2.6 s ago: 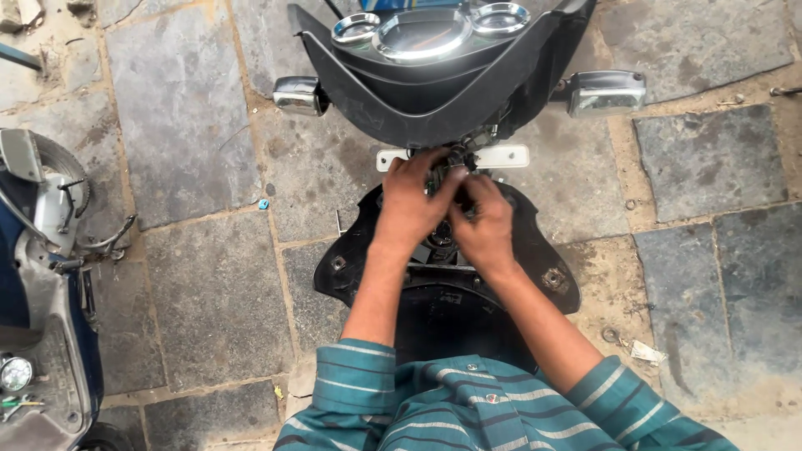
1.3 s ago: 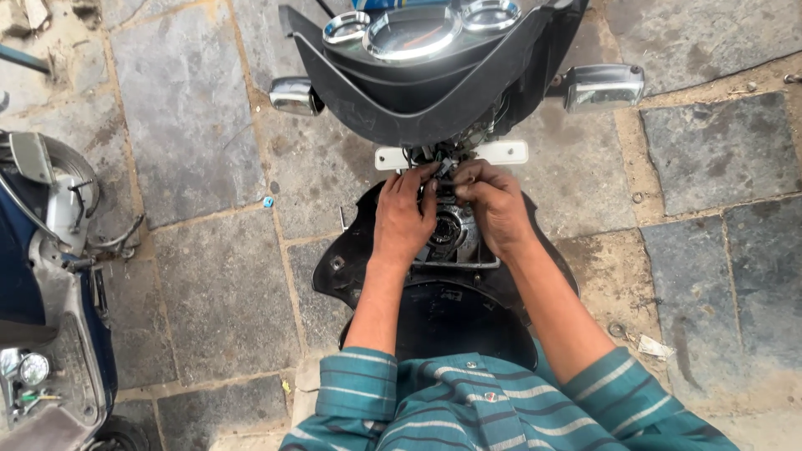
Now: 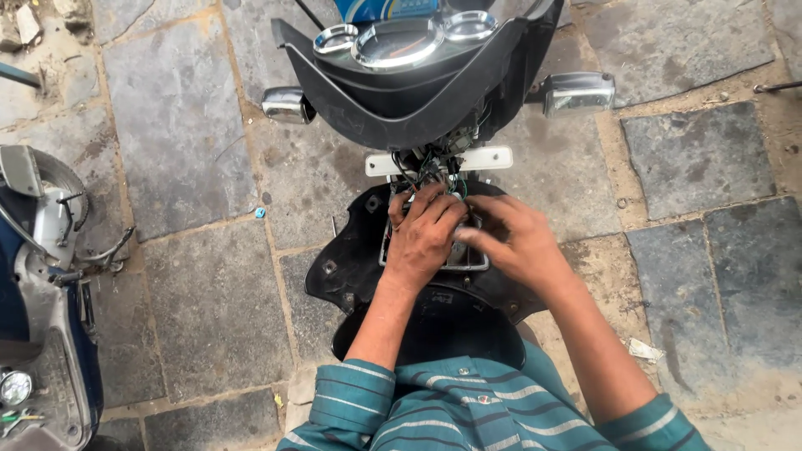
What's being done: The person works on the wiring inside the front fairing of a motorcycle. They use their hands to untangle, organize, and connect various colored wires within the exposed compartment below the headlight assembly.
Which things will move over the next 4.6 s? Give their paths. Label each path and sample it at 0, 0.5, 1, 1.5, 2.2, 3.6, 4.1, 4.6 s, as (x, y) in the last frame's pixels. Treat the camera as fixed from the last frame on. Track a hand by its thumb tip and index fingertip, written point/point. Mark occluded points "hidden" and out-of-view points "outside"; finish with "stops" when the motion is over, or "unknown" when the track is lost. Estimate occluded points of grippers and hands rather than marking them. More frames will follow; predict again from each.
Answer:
left hand: (453, 220)/(463, 206) (443, 220)/(465, 215) (427, 204)/(443, 187) (446, 214)/(446, 200) (456, 205)/(452, 194) (484, 191)/(480, 179) (458, 172)/(458, 150) (467, 169)/(466, 155)
right hand: (467, 230)/(476, 198) (476, 226)/(488, 229) (535, 264)/(533, 263) (550, 233)/(547, 206) (456, 209)/(454, 195) (475, 156)/(478, 140) (473, 166)/(473, 153) (475, 159)/(474, 152)

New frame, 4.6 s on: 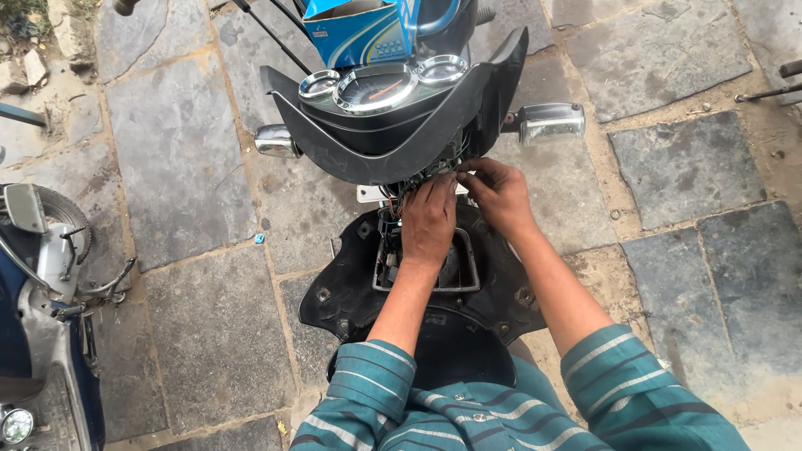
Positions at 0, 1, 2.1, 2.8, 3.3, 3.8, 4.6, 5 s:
right hand: (464, 177)/(463, 170) (472, 175)/(459, 165) (472, 174)/(469, 183) (464, 181)/(462, 169) (469, 185)/(476, 179) (466, 181)/(465, 162) (479, 177)/(475, 161) (467, 187)/(461, 173)

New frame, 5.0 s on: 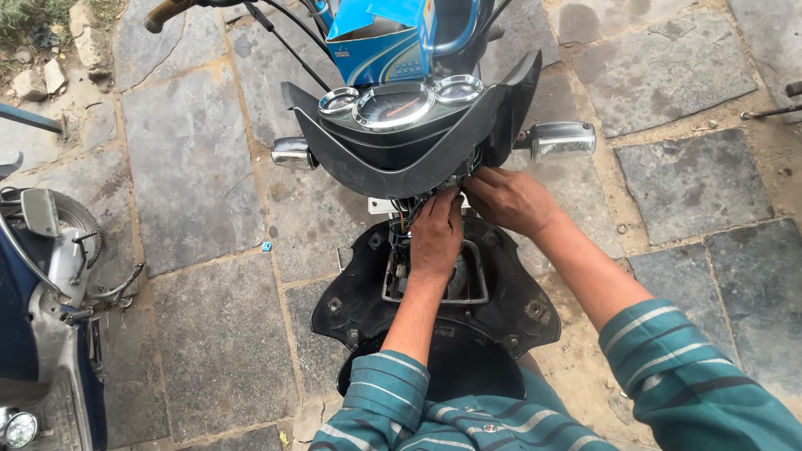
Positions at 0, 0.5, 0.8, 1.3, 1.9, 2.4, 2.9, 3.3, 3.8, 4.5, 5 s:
left hand: (458, 200)/(456, 188) (457, 200)/(457, 187) (457, 199)/(457, 189) (457, 203)/(457, 191) (463, 221)/(458, 207) stops
right hand: (474, 200)/(468, 186) (478, 190)/(475, 195) (472, 195)/(469, 178) (466, 197)/(467, 183) (476, 202)/(476, 211) (479, 210)/(471, 195) (471, 201)/(472, 193) (478, 195)/(474, 202) (475, 204)/(475, 189) (482, 187)/(474, 200) (497, 203)/(489, 210)

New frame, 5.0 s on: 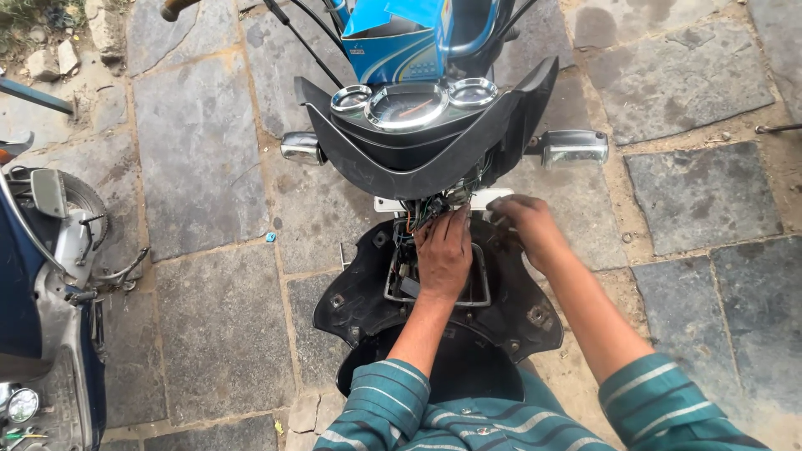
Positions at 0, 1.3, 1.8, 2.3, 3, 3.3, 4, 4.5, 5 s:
left hand: (466, 224)/(465, 206) (391, 297)/(396, 280) (321, 326)/(316, 309) (351, 328)/(347, 309) (361, 329)/(362, 316) (360, 329)/(361, 315) (364, 314)/(364, 297) (399, 252)/(387, 239) (397, 251)/(389, 241)
right hand: (501, 205)/(492, 211) (467, 210)/(465, 214) (524, 253)/(525, 250) (472, 193)/(467, 187) (464, 178)/(460, 179) (467, 182)/(460, 182) (476, 190)/(481, 198) (402, 246)/(405, 233) (403, 243)/(407, 236)

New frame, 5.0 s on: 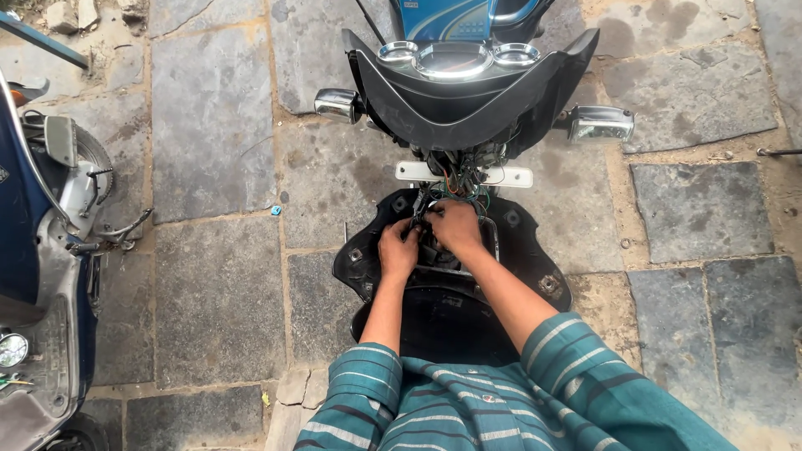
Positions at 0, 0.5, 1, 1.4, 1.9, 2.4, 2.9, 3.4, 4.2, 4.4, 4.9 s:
bundle of colored wires: (452, 177) (453, 177) (454, 179) (454, 182) (453, 181) (459, 179) (459, 179) (459, 179) (479, 151) (483, 145) (492, 141)
short black tape strip: (417, 220) (418, 226) (421, 225) (424, 228) (438, 238) (502, 259) (526, 245) (547, 233) (506, 162) (497, 163) (523, 163)
left hand: (417, 228)/(410, 218) (416, 230)/(410, 221) (418, 218)/(412, 216) (416, 219)/(410, 218) (412, 216)/(406, 216) (475, 251)/(488, 259) (525, 285)/(537, 275) (528, 223)/(536, 193) (483, 167)/(477, 164) (485, 166)/(478, 160) (499, 154)/(483, 150)
right hand: (427, 217)/(430, 212) (425, 228)/(431, 213) (429, 230)/(434, 225) (431, 236)/(434, 232) (449, 246)/(452, 244) (530, 261)/(522, 255) (579, 259)/(538, 251) (560, 240)/(549, 238) (516, 167)/(509, 168) (506, 167)/(501, 167) (528, 168)/(528, 166)

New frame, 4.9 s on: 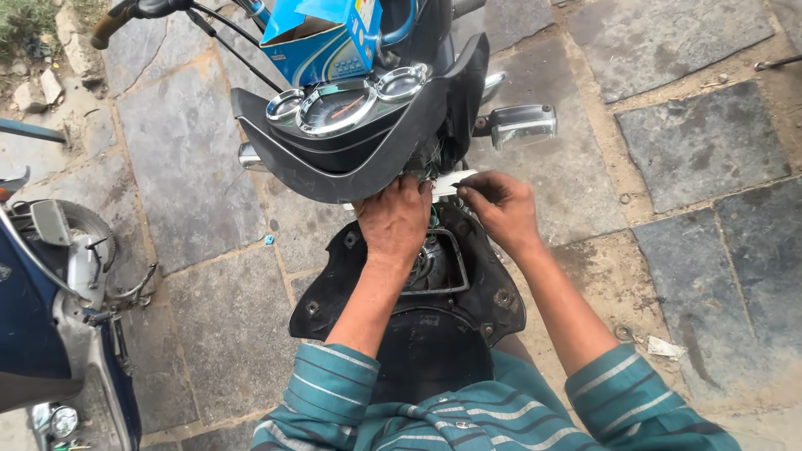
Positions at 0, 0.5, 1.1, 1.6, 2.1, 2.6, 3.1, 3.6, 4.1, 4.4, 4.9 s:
bundle of colored wires: (417, 173) (419, 173) (417, 185) (417, 188) (419, 185) (417, 182) (413, 180) (410, 182) (410, 187) (406, 185) (413, 185)
short black tape strip: (459, 185) (437, 179) (426, 181) (417, 185) hidden hidden hidden hidden hidden hidden hidden
left hand: (429, 185)/(412, 183) (409, 196)/(414, 174) (414, 187)/(411, 174) (425, 196)/(414, 175) (416, 188)/(412, 180) (418, 186)/(410, 183) (423, 186)/(416, 180) (417, 195)/(418, 186) (418, 199)/(413, 197) (417, 199)/(409, 198) (409, 185)/(404, 182)
right hand: (464, 191)/(465, 186) (446, 184)/(448, 173) (434, 185)/(437, 173) (427, 185)/(427, 175) (428, 185)/(427, 172) (431, 185)/(429, 171) (434, 182)/(430, 171) (428, 182)/(428, 173) (430, 190)/(439, 155) (432, 199)/(432, 154) (427, 210)/(443, 172)

